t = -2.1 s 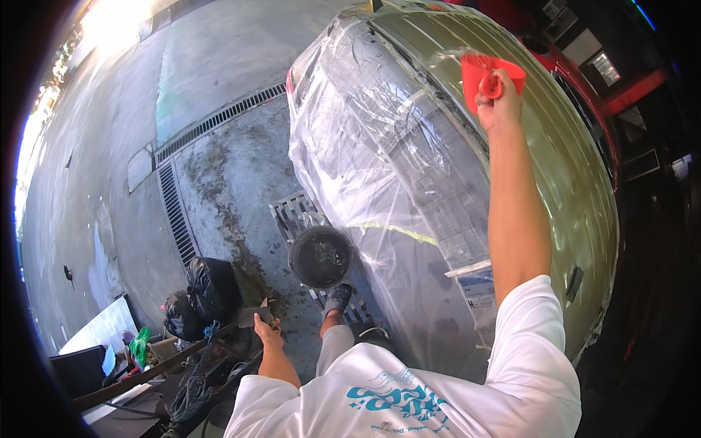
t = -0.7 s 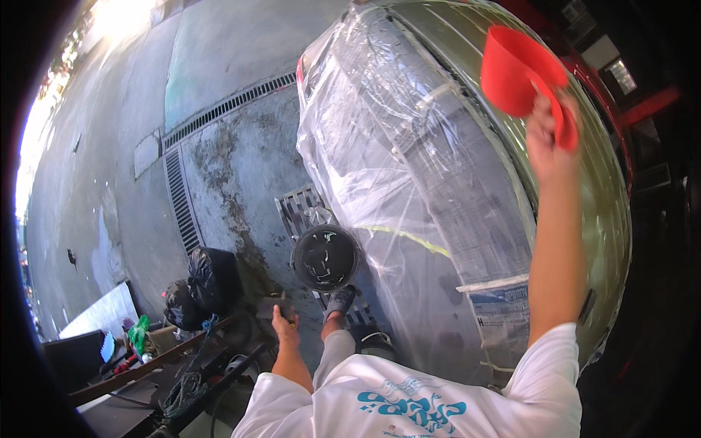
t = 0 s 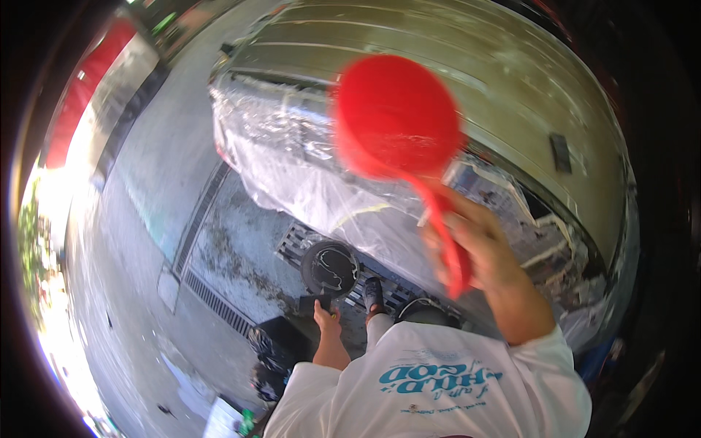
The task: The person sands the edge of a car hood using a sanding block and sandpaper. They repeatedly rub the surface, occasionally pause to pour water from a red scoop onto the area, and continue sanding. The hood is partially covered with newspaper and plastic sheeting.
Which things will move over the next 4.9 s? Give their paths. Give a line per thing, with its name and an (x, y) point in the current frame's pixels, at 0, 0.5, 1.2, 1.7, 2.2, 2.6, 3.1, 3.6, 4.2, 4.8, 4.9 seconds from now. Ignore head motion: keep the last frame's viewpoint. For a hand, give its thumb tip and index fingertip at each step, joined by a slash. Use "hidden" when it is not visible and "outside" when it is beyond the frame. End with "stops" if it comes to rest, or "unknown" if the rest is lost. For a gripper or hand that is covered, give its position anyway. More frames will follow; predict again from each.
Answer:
red plastic water scoop: (400, 129) (396, 111) (299, 78) (403, 93) (466, 111) (556, 177) (538, 130) (599, 207) (456, 190) (332, 281) (332, 276)
folded black sandpaper: (314, 303) (296, 325) (292, 333) (295, 318) (320, 279) (317, 281) (319, 271) (325, 270) (311, 277) (304, 355) (307, 346)
left hand: (315, 300)/(324, 301) (299, 321)/(303, 325) (294, 331)/(298, 334) (298, 315)/(306, 320) (325, 277)/(328, 285) (321, 279)/(323, 285) (322, 270)/(326, 279) (330, 269)/(330, 278) (315, 277)/(317, 286) (294, 354)/(303, 356) (295, 344)/(303, 345)
right hand: (454, 210)/(420, 194) (418, 153)/(406, 146) (307, 125)/(290, 133) (386, 131)/(375, 131) (494, 176)/(483, 178) (558, 219)/(552, 211) (561, 228)/(547, 227) (598, 262)/(597, 244) (497, 272)/(481, 269) (347, 298)/(353, 298) (350, 292)/(356, 293)

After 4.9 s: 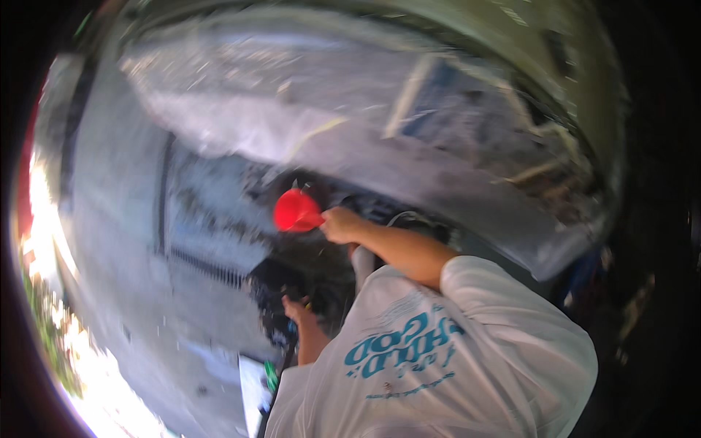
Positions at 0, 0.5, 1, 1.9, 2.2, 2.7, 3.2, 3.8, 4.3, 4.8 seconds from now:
red plastic water scoop: (298, 212) (323, 197) stops
folded black sandpaper: (294, 293) (382, 170) (484, 125) (492, 43) (503, 48) (507, 55) (509, 56) (511, 58) (505, 56) (497, 50)
metal putty knife: hidden (425, 197) (514, 226) (602, 202) (600, 181) (596, 175) (598, 174) (610, 195) (579, 173) (613, 203)
left hand: (281, 296)/(290, 294) (383, 174)/(399, 167) (483, 131)/(484, 128) (507, 52)/(495, 29) (515, 58)/(509, 36) (516, 63)/(516, 45) (518, 63)/(516, 45) (520, 65)/(519, 46) (516, 63)/(512, 43) (507, 58)/(502, 37)
right hand: (321, 228)/(327, 227) (438, 211)/(437, 185) (508, 241)/(505, 235) (594, 208)/(595, 205) (596, 185)/(600, 183) (591, 179)/(593, 179) (592, 180)/(594, 180) (603, 196)/(602, 195) (576, 176)/(587, 169) (607, 201)/(598, 201)

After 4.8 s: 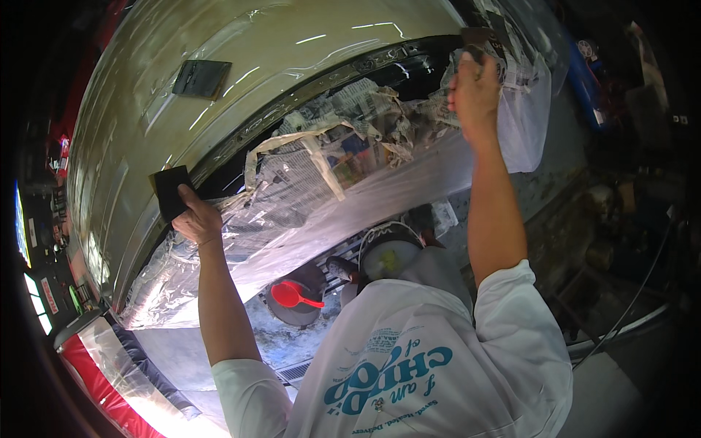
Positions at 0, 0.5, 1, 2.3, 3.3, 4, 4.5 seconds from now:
folded black sandpaper: (172, 192) (172, 191) (173, 191) (177, 188) (180, 182) stops
metal putty knife: (475, 46) (417, 45) stops
left hand: (179, 184)/(168, 169) (181, 182)/(170, 166) (182, 181)/(171, 166) (183, 181)/(174, 164) (188, 177)/(182, 168) stops
right hand: (462, 58)/(456, 70) (416, 57)/(430, 53) (413, 55)/(429, 51) (417, 54)/(431, 54) (416, 57)/(422, 57) (417, 57)/(430, 54) (416, 59)/(422, 59)

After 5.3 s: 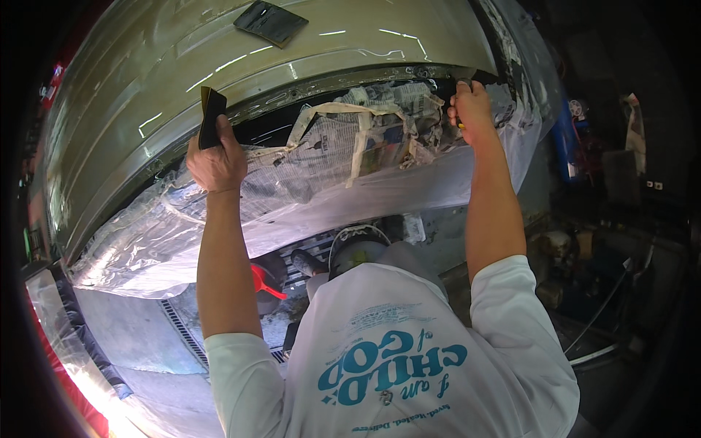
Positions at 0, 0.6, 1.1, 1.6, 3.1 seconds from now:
metal putty knife: (463, 77) (467, 78) (459, 68) (481, 61) (453, 72)
left hand: (225, 114)/(221, 116) (224, 114)/(220, 115) (225, 112)/(221, 110) (219, 115)/(213, 106) (221, 113)/(210, 106)
right hand: (460, 82)/(458, 83) (461, 85)/(461, 85) (461, 72)/(456, 76) (471, 76)/(469, 70) (456, 93)/(456, 82)

